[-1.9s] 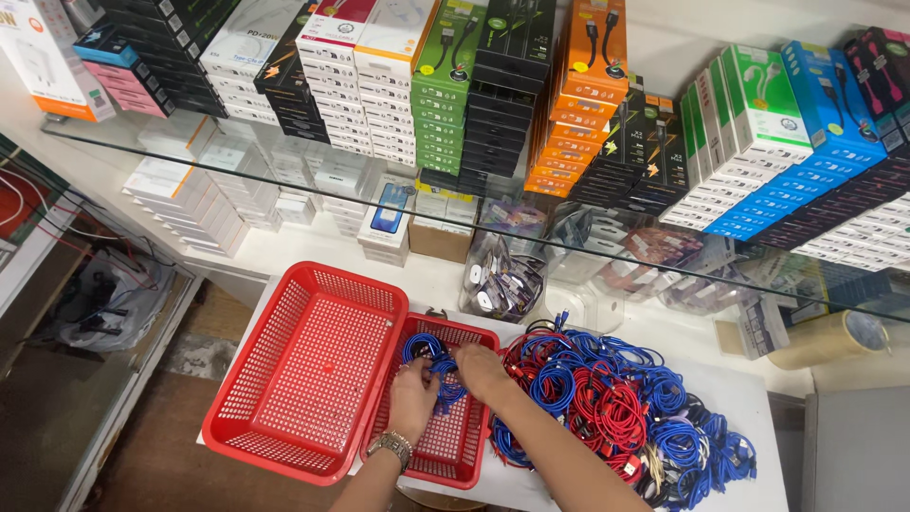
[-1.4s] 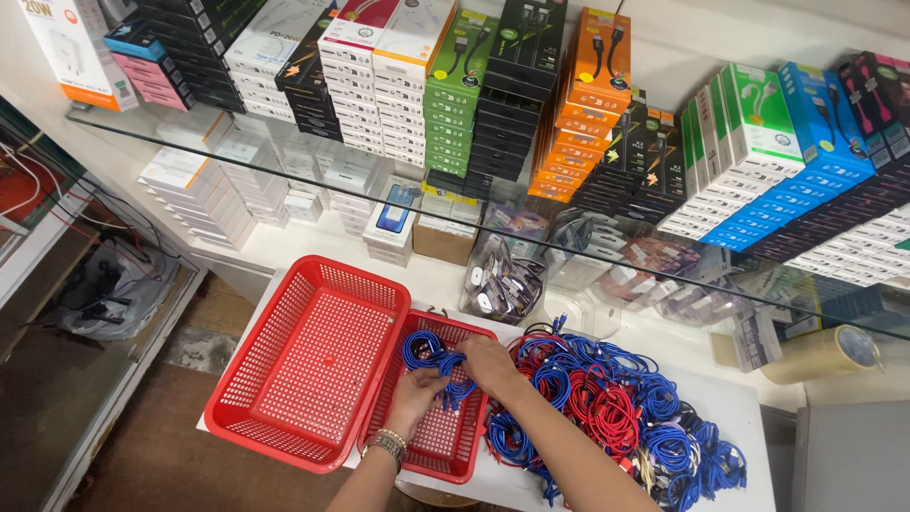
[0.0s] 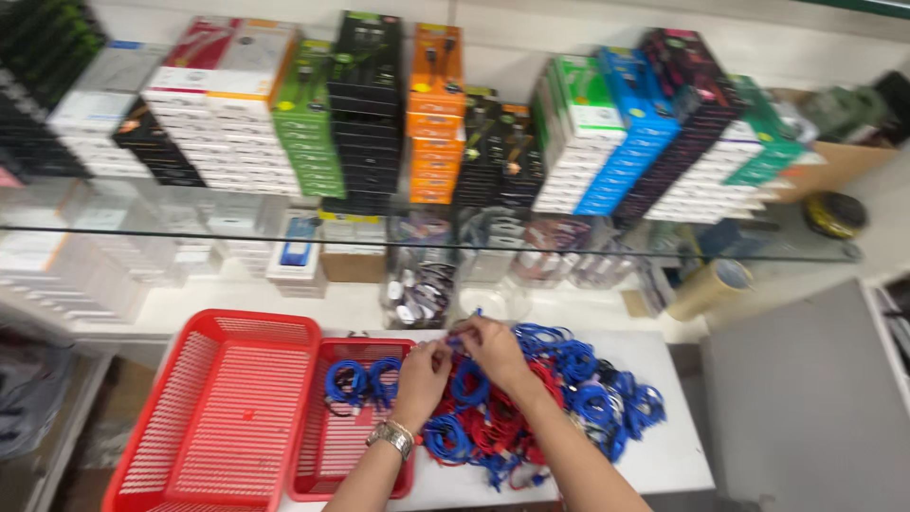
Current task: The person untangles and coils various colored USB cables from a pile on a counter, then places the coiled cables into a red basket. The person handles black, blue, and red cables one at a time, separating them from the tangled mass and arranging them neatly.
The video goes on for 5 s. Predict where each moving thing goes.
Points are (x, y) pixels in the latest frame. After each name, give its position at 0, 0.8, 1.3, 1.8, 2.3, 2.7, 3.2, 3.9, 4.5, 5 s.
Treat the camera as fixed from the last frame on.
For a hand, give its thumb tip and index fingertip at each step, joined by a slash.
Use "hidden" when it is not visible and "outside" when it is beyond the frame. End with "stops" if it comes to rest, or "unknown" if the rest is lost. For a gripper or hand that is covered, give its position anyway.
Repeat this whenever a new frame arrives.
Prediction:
red USB cable: (458, 350) (531, 383) (539, 360) (524, 372) (519, 367) (561, 365) (595, 350) (537, 314) (536, 331) (563, 325)
left hand: (448, 356)/(446, 353) (524, 367)/(525, 376) (472, 351)/(473, 354) (515, 367)/(502, 366) (483, 338)/(495, 341) (506, 384)/(499, 397) (467, 354)/(466, 371) (523, 327)/(531, 332) (490, 335)/(492, 322) (363, 321)/(374, 317)
right hand: (467, 337)/(466, 330) (549, 377)/(555, 365) (623, 363)/(626, 354) (550, 352)/(543, 354) (560, 357)/(553, 359) (627, 319)/(626, 328) (669, 308)/(649, 291) (575, 320)/(556, 317) (573, 313)/(556, 313) (633, 316)/(625, 313)

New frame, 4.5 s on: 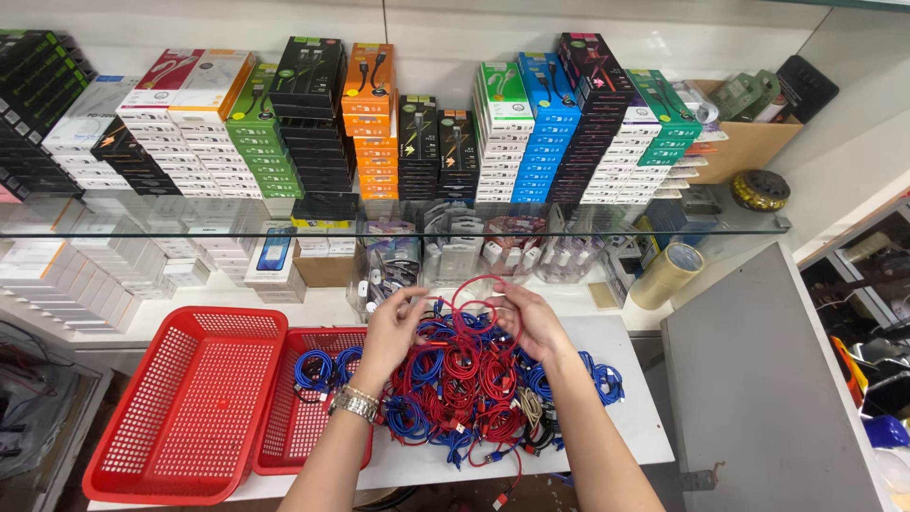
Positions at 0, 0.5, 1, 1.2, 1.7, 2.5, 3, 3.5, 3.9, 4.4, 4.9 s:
red USB cable: (476, 304) (507, 301) (450, 298) (457, 272) (484, 275) (535, 283) (483, 279) (438, 286) (423, 300) (376, 318) (411, 307)
left hand: (425, 303)/(429, 295) (317, 301)/(328, 297) (455, 304)/(439, 287) (453, 306)/(457, 307) (371, 273)/(379, 283) (419, 305)/(413, 296) (365, 270)/(364, 279) (394, 280)/(415, 289) (413, 307)/(426, 331) (351, 275)/(373, 272) (394, 298)/(420, 323)
right hand: (512, 288)/(498, 290) (577, 293)/(570, 291) (477, 278)/(456, 268) (490, 262)/(470, 261) (582, 274)/(580, 286) (614, 235)/(599, 223) (623, 270)/(622, 273) (497, 319)/(491, 321) (457, 282)/(450, 288) (396, 376)/(402, 391) (447, 279)/(444, 280)

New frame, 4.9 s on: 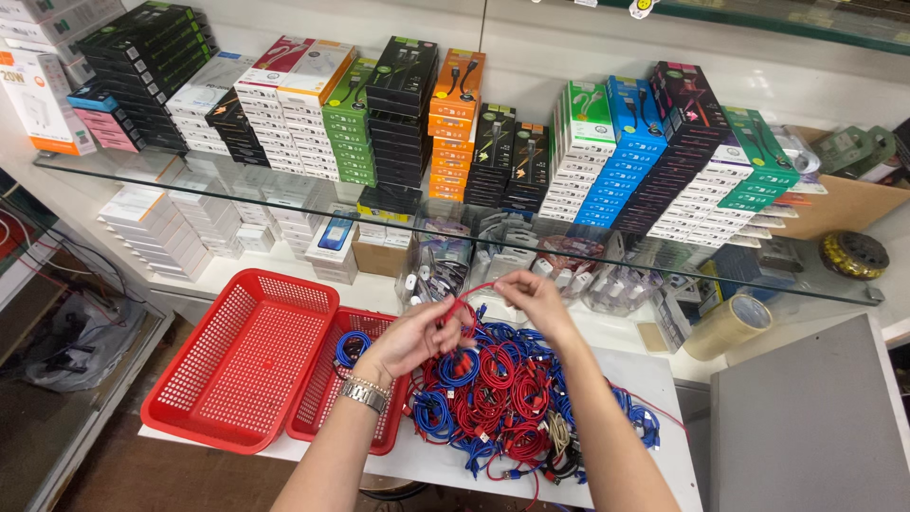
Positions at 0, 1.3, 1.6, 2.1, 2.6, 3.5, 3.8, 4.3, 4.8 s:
red USB cable: (461, 307) (467, 335) (452, 304) (474, 342) (437, 299) (438, 308) (449, 333) (484, 329) (467, 335)
left hand: (448, 296)/(468, 324) (473, 329)/(473, 357) (435, 281)/(448, 279) (471, 319)/(465, 340) (463, 299)/(459, 314) (447, 300)/(438, 308) (452, 312)/(460, 333) (477, 327)/(485, 314) (463, 334)/(469, 328)
right hand: (499, 287)/(495, 287) (504, 313)/(497, 319) (474, 355)/(464, 362) (513, 305)/(507, 304) (470, 336)/(459, 327) (459, 330)/(452, 331) (466, 332)/(460, 310) (487, 315)/(477, 315) (473, 331)/(472, 328)

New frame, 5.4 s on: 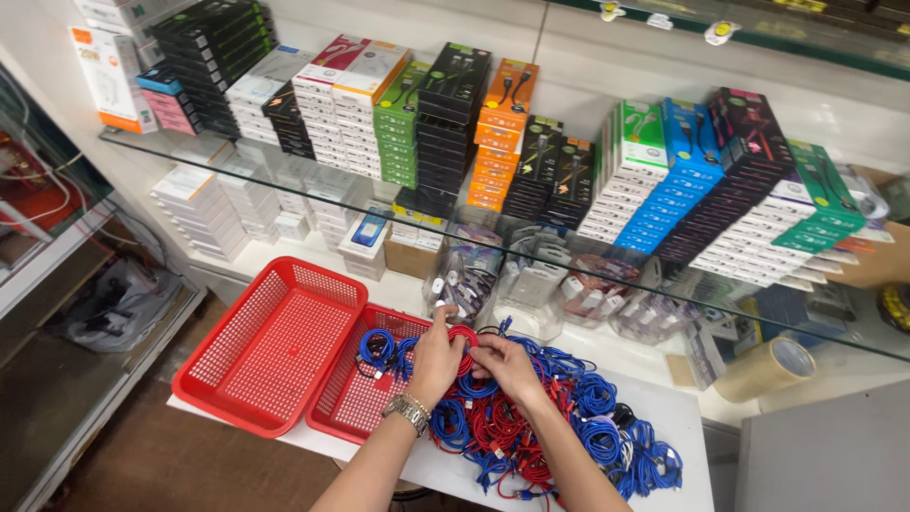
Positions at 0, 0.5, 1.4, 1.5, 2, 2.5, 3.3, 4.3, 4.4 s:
red USB cable: (461, 348) (384, 321) (340, 324) (341, 326) (331, 321) stops
red USB cable: hidden hidden hidden hidden hidden (518, 385) (551, 381) (551, 364) (555, 366)
left hand: (461, 334)/(454, 312) (365, 327)/(364, 317) (328, 329)/(327, 326) (330, 323)/(329, 323) (392, 302)/(396, 294) (502, 348)/(503, 346) (535, 364)/(540, 362) (546, 359)/(549, 364) (537, 355)/(540, 360)
right hand: (474, 349)/(467, 343) (402, 323)/(400, 320) (350, 332)/(356, 331) (348, 326)/(355, 329) (398, 300)/(397, 305) (524, 358)/(530, 360) (565, 365)/(559, 355) (567, 372)/(567, 369) (580, 365)/(576, 365)

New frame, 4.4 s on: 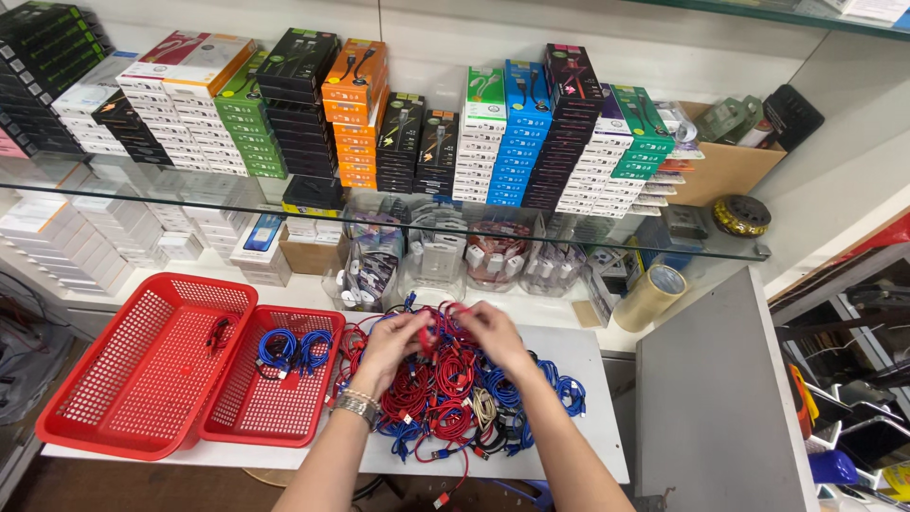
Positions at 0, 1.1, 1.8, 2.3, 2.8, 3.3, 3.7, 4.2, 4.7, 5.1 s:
red USB cable: (442, 324) (493, 313) (463, 301) (483, 272) (473, 299) (451, 311) (445, 311) (473, 288) (444, 325) (472, 305)
left hand: (422, 317)/(429, 322) (428, 317)/(416, 304) (402, 296)/(407, 305) (419, 297)/(410, 291) (474, 331)/(488, 339) (435, 308)/(456, 323) (428, 303)/(447, 318) (357, 285)/(376, 287) (438, 320)/(445, 341) (427, 334)/(425, 361)
right hand: (463, 318)/(462, 320) (542, 276)/(525, 285) (503, 301)/(493, 303) (529, 273)/(513, 271) (481, 283)/(476, 275) (481, 295)/(468, 312) (468, 321)/(470, 316) (558, 298)/(554, 295) (453, 321)/(447, 317) (538, 271)/(539, 268)

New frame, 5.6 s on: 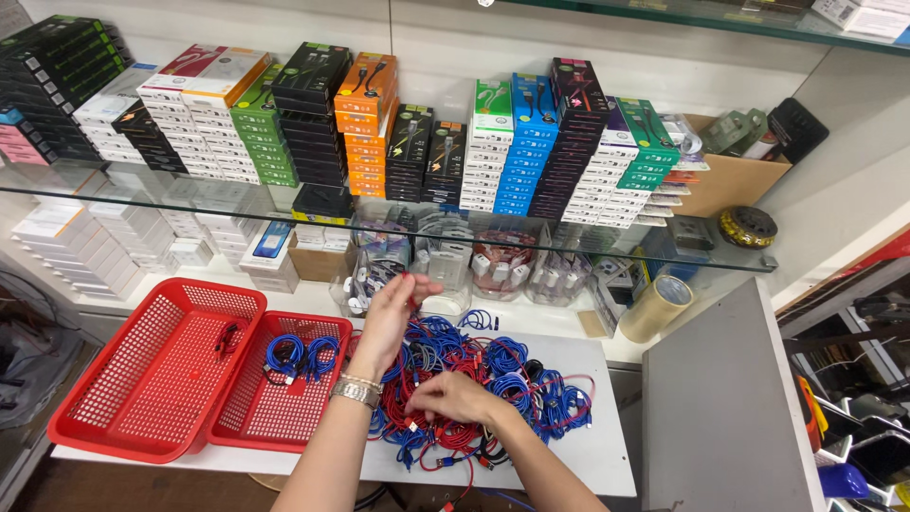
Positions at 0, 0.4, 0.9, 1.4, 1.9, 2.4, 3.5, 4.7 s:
red USB cable: (415, 313) (452, 344) (463, 335) (437, 309) (385, 264) (398, 313) (418, 304) (395, 333)
left hand: (409, 278)/(426, 282) (444, 340)/(438, 376) (442, 340)/(439, 360) (416, 283)/(433, 300) (391, 263)/(413, 269) (375, 287)/(399, 308) (378, 313)/(372, 339) (392, 302)/(384, 319)
right hand: (418, 401)/(414, 407) (492, 322)/(489, 325) (505, 330)/(504, 337) (493, 302)/(489, 307) (416, 352)/(413, 352) (437, 292)/(437, 294) (465, 306)/(458, 302) (463, 332)/(458, 337)

